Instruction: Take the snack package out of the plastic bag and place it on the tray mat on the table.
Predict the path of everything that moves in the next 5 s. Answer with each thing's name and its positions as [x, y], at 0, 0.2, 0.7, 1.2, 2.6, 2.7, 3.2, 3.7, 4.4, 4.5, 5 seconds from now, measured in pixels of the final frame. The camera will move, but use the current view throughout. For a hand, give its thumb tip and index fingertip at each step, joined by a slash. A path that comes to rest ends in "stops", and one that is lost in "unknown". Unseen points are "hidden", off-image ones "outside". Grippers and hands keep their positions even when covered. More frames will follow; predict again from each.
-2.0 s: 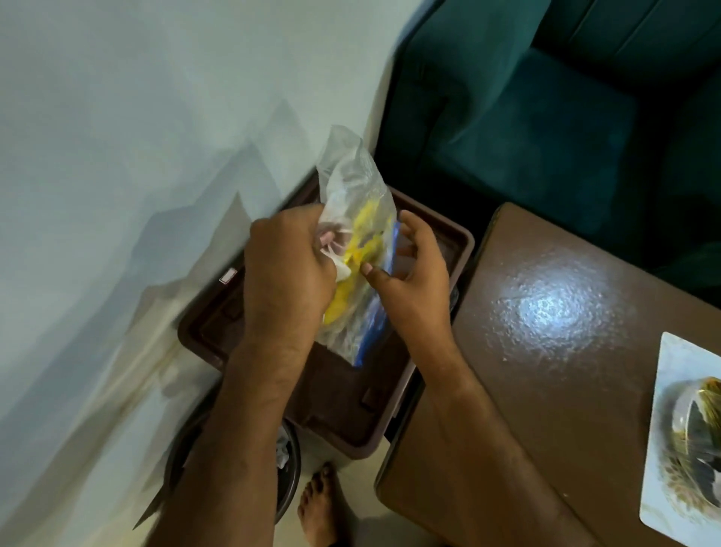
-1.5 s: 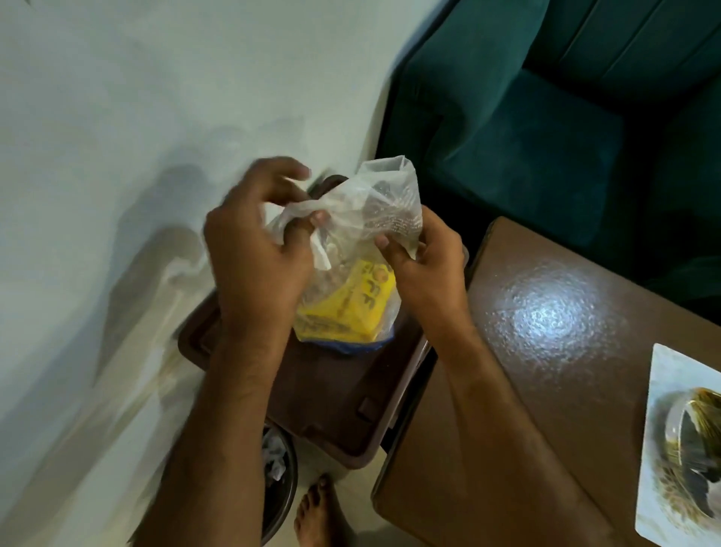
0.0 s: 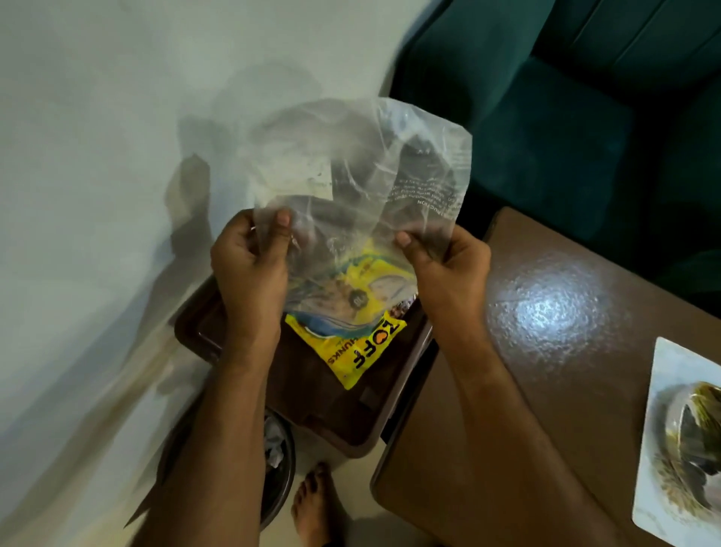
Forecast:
clear plastic zip bag: [358, 214] [355, 215] [354, 232] [341, 278] [126, 448] [136, 463] [223, 459] [221, 464] [258, 469] stops
left hand: [285, 203]/[289, 220] [276, 215]/[279, 224] [283, 219]/[279, 201] [305, 269]/[286, 288] [125, 457]/[108, 460] [128, 479]/[103, 477] [231, 484]/[220, 463] [216, 479]/[215, 461] [160, 445]/[132, 412] [177, 424]/[149, 385] [329, 334]/[313, 302]
right hand: [400, 236]/[405, 233] [407, 240]/[408, 236] [383, 263]/[410, 200] [376, 269]/[408, 277] [142, 473]/[136, 417] [142, 486]/[147, 433] [234, 472]/[235, 453] [234, 485]/[232, 467] [178, 461]/[165, 399] [203, 428]/[196, 369] [357, 321]/[372, 285]

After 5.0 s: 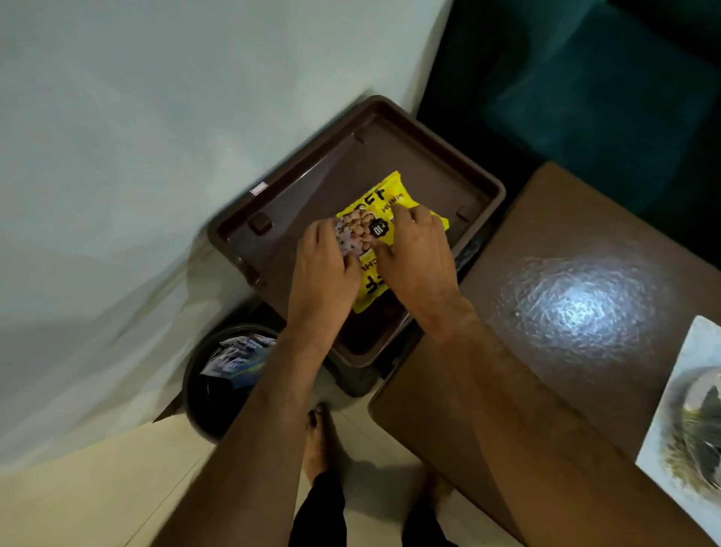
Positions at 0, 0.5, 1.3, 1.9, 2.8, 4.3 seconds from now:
yellow Zoff soya chunks packet: [363, 254] [369, 266] [369, 232] [391, 221] [395, 192] [445, 190]
yellow Zoff soya chunks packet: [397, 205] [414, 214] [354, 183] [338, 224] [339, 237] [353, 217]
left hand: [348, 253]/[337, 223] [389, 191]/[415, 174] [339, 193]/[335, 187] [346, 171]/[340, 157] [358, 176]/[361, 176] [360, 224]/[349, 188]
right hand: [377, 245]/[396, 214] [391, 258]/[389, 233] [375, 231]/[389, 225] [406, 230]/[416, 202] [469, 176]/[490, 186] [440, 208]/[468, 190]

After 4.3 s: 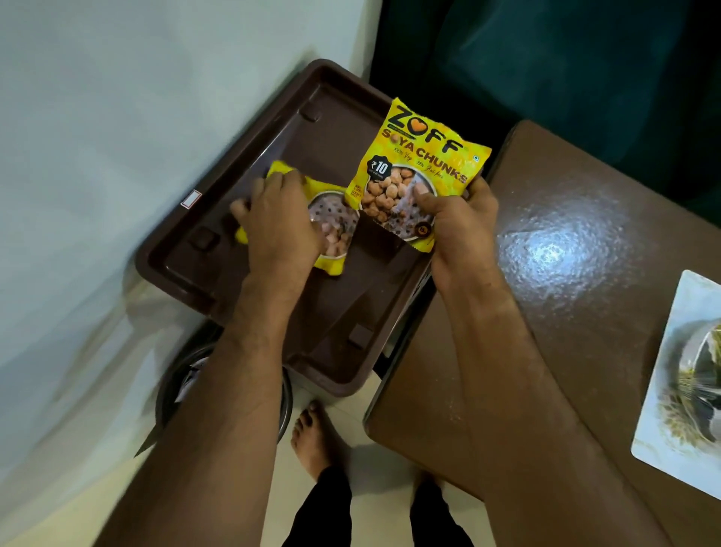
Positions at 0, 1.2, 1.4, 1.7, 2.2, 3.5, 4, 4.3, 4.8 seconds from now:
yellow Zoff soya chunks packet: [415, 175] [429, 198] [442, 203] [518, 226] outside outside outside outside outside
yellow Zoff soya chunks packet: [310, 220] [318, 200] [333, 197] [416, 219] [687, 307] outside outside outside outside
left hand: [321, 225]/[301, 183] [308, 200]/[312, 189] [342, 185]/[331, 187] [429, 233]/[400, 208] [712, 327]/[640, 277] outside outside outside outside/[708, 337]
right hand: [411, 198]/[440, 171] [438, 206]/[443, 189] [449, 198]/[458, 188] [517, 239]/[528, 215] outside outside outside outside outside

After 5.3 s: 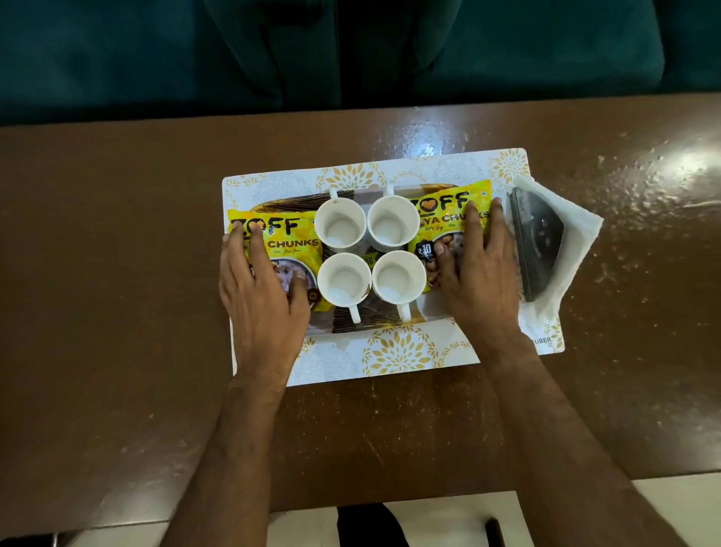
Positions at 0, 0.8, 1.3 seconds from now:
left hand: [294, 271]/[250, 227] [299, 269]/[267, 226] [304, 273]/[264, 227]
right hand: [444, 241]/[477, 203] [440, 244]/[455, 202] [435, 245]/[450, 204]

